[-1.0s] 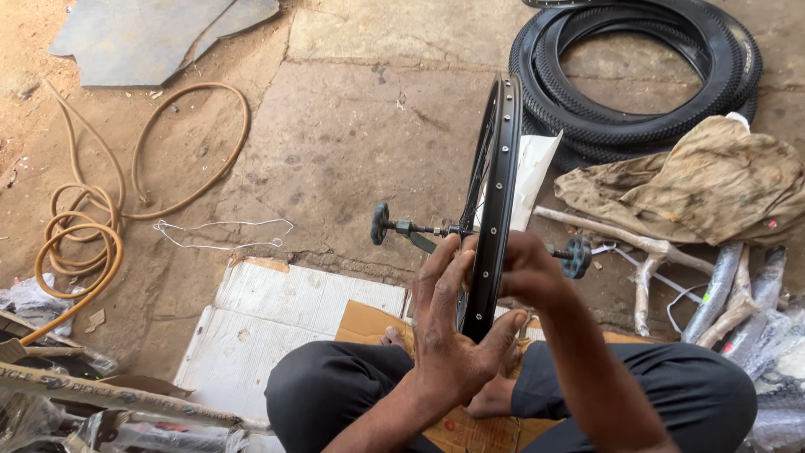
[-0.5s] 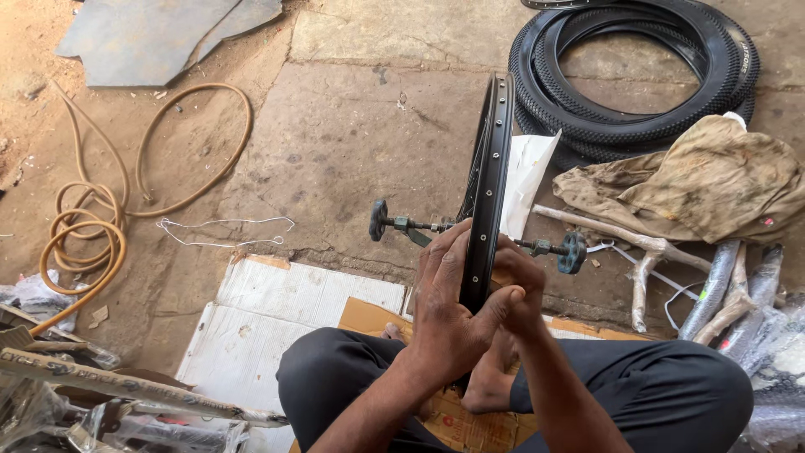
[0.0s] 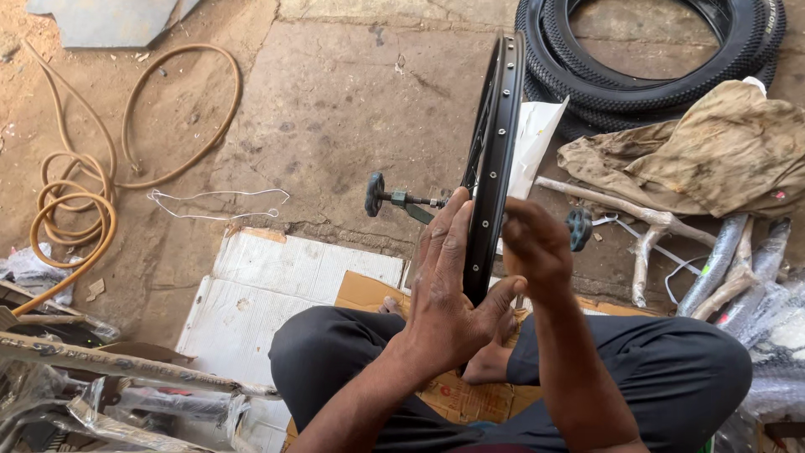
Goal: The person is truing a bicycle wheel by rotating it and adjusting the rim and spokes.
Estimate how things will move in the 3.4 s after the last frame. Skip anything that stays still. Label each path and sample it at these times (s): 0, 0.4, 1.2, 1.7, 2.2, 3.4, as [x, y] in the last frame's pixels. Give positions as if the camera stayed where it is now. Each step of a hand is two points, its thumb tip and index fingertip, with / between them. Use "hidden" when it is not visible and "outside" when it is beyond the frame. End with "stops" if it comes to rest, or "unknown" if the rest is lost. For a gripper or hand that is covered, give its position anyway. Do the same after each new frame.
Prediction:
left hand: [524, 283]/[466, 204] [530, 293]/[469, 202] [507, 280]/[459, 202] [518, 277]/[463, 201] [516, 275]/[461, 198] [512, 242]/[468, 175]
right hand: [511, 226]/[496, 206] [489, 249]/[493, 199] [475, 247]/[474, 217] [461, 238]/[465, 221] [498, 244]/[505, 235] [494, 244]/[462, 239]

